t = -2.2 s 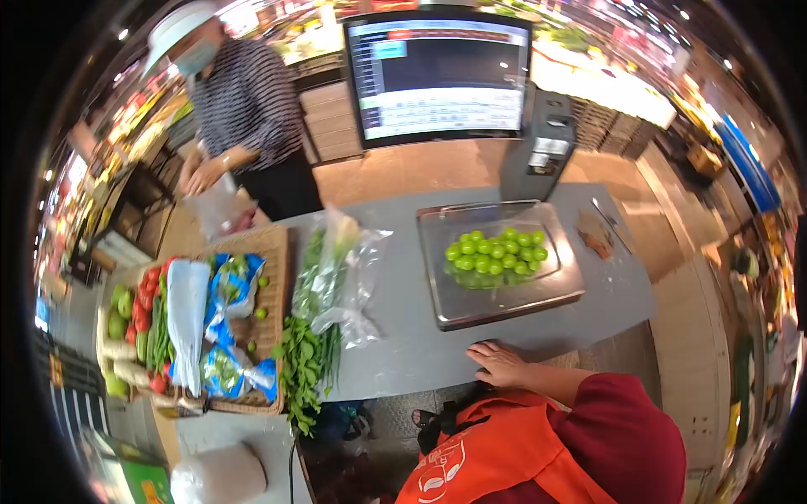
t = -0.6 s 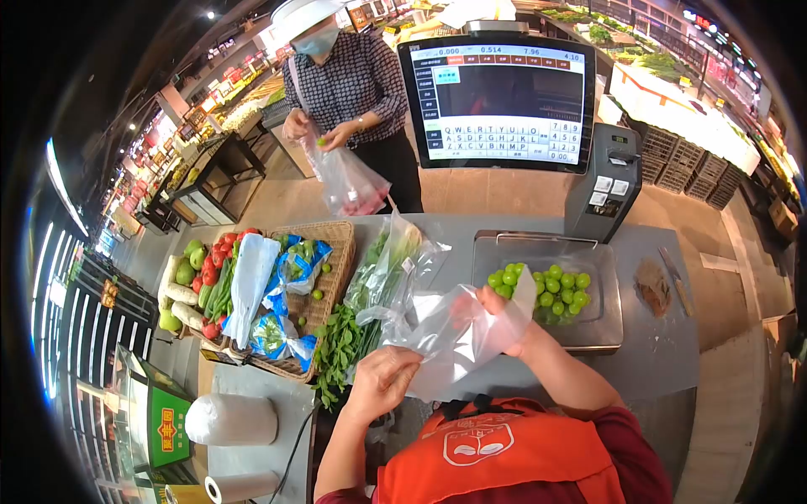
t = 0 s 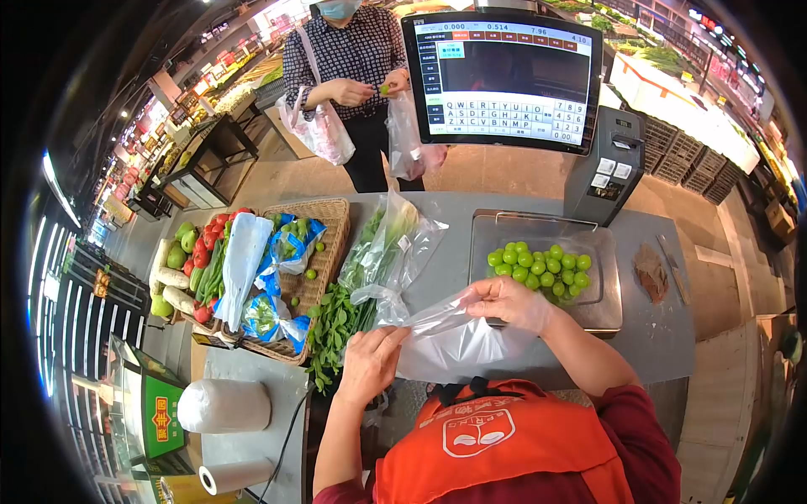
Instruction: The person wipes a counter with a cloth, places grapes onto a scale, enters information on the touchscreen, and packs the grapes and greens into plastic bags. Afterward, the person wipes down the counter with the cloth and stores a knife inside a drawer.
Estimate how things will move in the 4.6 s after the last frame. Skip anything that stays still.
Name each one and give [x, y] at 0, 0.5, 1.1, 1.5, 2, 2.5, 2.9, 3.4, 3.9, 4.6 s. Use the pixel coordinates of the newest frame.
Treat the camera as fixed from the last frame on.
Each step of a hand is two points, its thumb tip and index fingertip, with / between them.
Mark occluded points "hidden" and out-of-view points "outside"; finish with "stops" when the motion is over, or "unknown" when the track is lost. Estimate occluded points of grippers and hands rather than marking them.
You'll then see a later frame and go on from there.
clear plastic bag: [454, 338] [462, 314] [426, 336] [435, 346] [380, 303] [401, 355] [406, 349] [419, 354] [430, 354] [435, 333]
left hand: [395, 349]/[405, 331] [443, 337]/[441, 334] [329, 311]/[332, 324] [370, 357]/[379, 341] [349, 393]/[344, 380] [323, 365]/[323, 353] [336, 352]/[338, 347] [345, 349]/[348, 347] [358, 346]/[358, 341] [369, 326]/[363, 323]
right hand: [470, 310]/[459, 309] [434, 345]/[449, 336] [500, 348]/[501, 329] [465, 324]/[457, 314] [465, 319]/[446, 308] [513, 291]/[512, 264] [550, 288]/[544, 251] [592, 274]/[583, 274] [586, 278]/[582, 271] [585, 257]/[587, 261]

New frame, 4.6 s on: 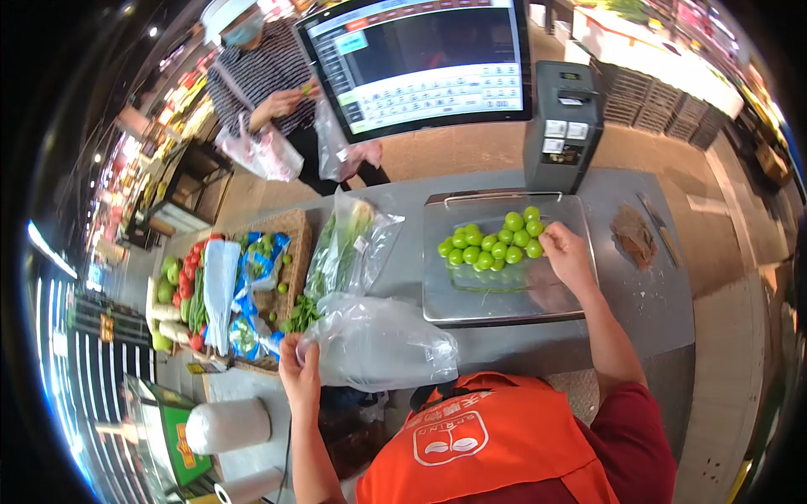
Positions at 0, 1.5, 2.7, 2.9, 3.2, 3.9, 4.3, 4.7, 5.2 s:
bunch of green grapes: [493, 243] [340, 347] [359, 327] [354, 327] [351, 329] [342, 332] [341, 342] [341, 358] [337, 272]
clear plastic bag: [378, 343] [332, 355] [359, 354] [353, 354] [346, 359] [336, 362] [331, 350] [317, 352] [309, 257]
white price label: hidden hidden [581, 101] [510, 139] [367, 234] [332, 357] hidden hidden hidden
left hand: [312, 345]/[306, 342] [250, 361]/[255, 351] [300, 401]/[300, 394] [301, 409]/[302, 410] [301, 414]/[298, 416] [289, 409]/[293, 416] [293, 386]/[305, 378] [304, 309]/[310, 308] [280, 212]/[287, 213]
right hand: [542, 237]/[546, 240] [347, 339]/[343, 327] [574, 98]/[575, 109] [582, 111]/[582, 118] [364, 247]/[366, 252] [390, 369]/[388, 335] [370, 335]/[362, 328] [293, 339]/[278, 305] [481, 303]/[476, 291]

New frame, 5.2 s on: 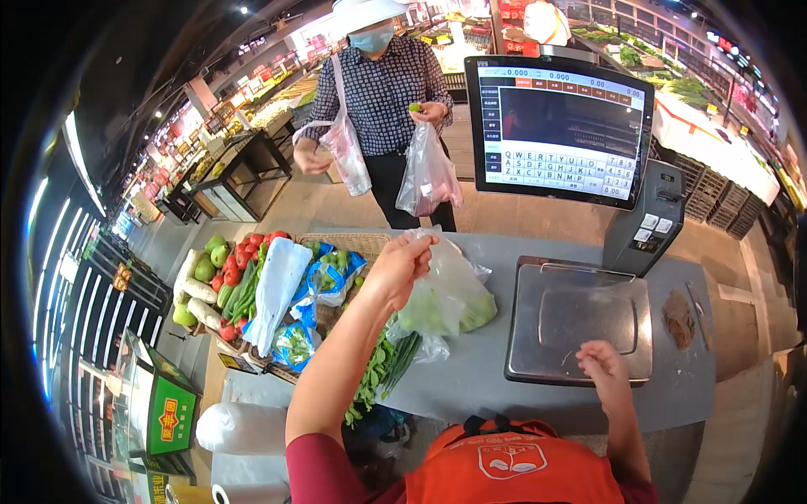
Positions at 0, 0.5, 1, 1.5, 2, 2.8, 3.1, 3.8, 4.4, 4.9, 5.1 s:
bunch of green grapes: [451, 310] [457, 284] [466, 293] [473, 289] stops
clear plastic bag: [445, 290] [454, 263] [450, 276] [463, 270] stops
small round green fruit: [329, 334] [329, 334] [329, 334] [329, 334] [324, 329] [346, 301] [346, 305] outside hidden hidden hidden
left hand: [430, 237]/[437, 241] [472, 205]/[463, 212] [416, 236]/[418, 239] [409, 286]/[390, 273] [336, 336]/[332, 328] [353, 304]/[338, 286] [352, 309]/[343, 297] outside outside/[410, 503] [445, 390]/[446, 388] [449, 390]/[451, 390]
right hand: [586, 360]/[584, 349] [589, 374]/[584, 369] [590, 377]/[585, 374] [574, 371]/[569, 370] [558, 373]/[554, 370] [546, 373]/[542, 372] [539, 372]/[535, 371] [489, 412]/[486, 414] [515, 435]/[511, 436] [536, 419]/[533, 419] [530, 418]/[527, 418]

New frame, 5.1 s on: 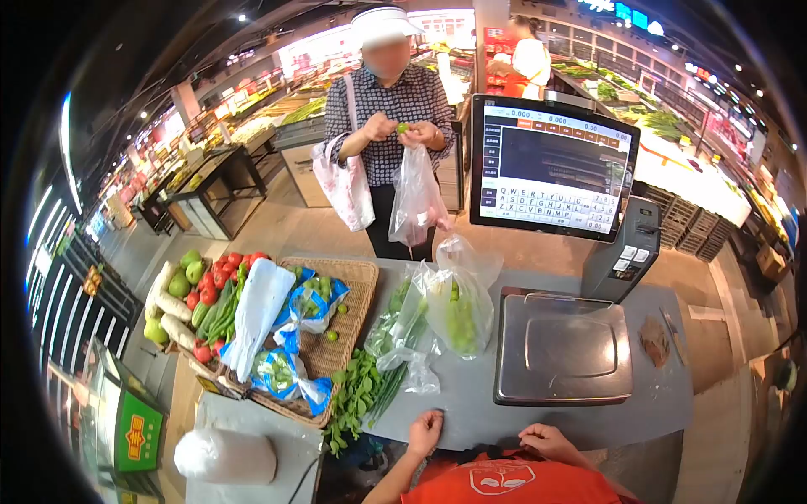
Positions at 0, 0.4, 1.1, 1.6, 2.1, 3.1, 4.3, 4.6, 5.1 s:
brown cloth: [654, 340] [654, 340] [651, 333] [638, 319] [630, 355] [646, 364] [652, 364] [630, 440] hidden
left hand: [439, 417]/[440, 416] [440, 420]/[442, 418] [585, 444]/[582, 446] [567, 477]/[563, 477] [587, 487]/[581, 488] [640, 475]/[639, 475] [634, 442]/[640, 438] [625, 451]/[630, 440] outside
right hand: [524, 438]/[520, 438] [551, 440]/[548, 440] [659, 349]/[669, 333] [649, 307]/[651, 296] [630, 369]/[623, 362] [661, 373]/[659, 362] [664, 360]/[657, 352] [651, 445]/[644, 440] unknown

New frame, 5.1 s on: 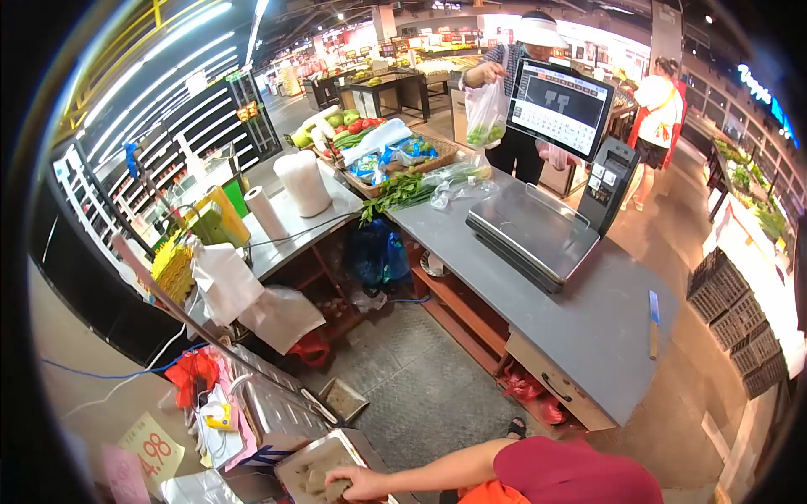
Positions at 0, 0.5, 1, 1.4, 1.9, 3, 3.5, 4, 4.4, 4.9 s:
brown cloth: [330, 486] [548, 377] [367, 430] [360, 454] [594, 329] [598, 320] [597, 321] [597, 321] [597, 321] [602, 309]
bag of leafy greens: [431, 189] [431, 189] [431, 189] [431, 189] [431, 189] [431, 189] [440, 157] [447, 123] [457, 80] [457, 80]
left hand: [329, 458]/[335, 455] [280, 421]/[286, 420] [255, 417]/[260, 418] [258, 416]/[262, 417] [319, 401]/[322, 404] [452, 197]/[454, 204] [442, 167]/[443, 171] [449, 127]/[442, 127] [458, 162]/[459, 165] [456, 235]/[457, 238]
right hand: [347, 493]/[328, 485] [563, 369]/[564, 358] [379, 438]/[368, 427] [368, 456]/[356, 447] [594, 322]/[605, 311] [579, 333]/[603, 328] [568, 366]/[584, 379] [559, 344]/[570, 353] [558, 348]/[572, 349] [596, 310]/[615, 308]

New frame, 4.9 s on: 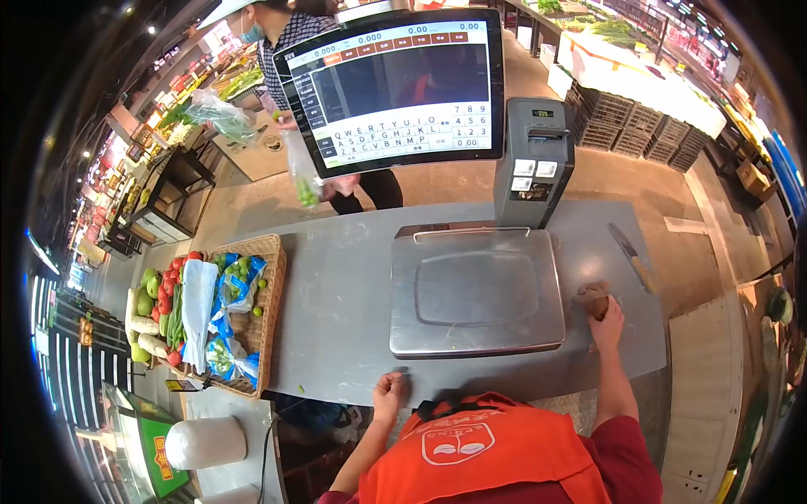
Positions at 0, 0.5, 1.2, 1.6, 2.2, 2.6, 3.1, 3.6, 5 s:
brown cloth: [593, 300] [513, 244] [595, 410] [449, 378] [664, 410] [589, 307] [564, 281] [583, 249] [571, 308]
left hand: [399, 377]/[402, 377] [386, 386]/[387, 384] [371, 384]/[371, 385] [391, 375]/[390, 375] [394, 386]/[395, 386] [409, 386]/[408, 387] [411, 401]/[411, 401] [400, 397]/[403, 400] [424, 406]/[424, 409]
right hand: [594, 314]/[610, 297] [514, 259]/[525, 239] [604, 410]/[595, 403] [448, 390]/[442, 381] [674, 406]/[681, 404] [591, 330]/[602, 314] [570, 285]/[575, 272] [585, 259]/[591, 248] [639, 285]/[648, 274]

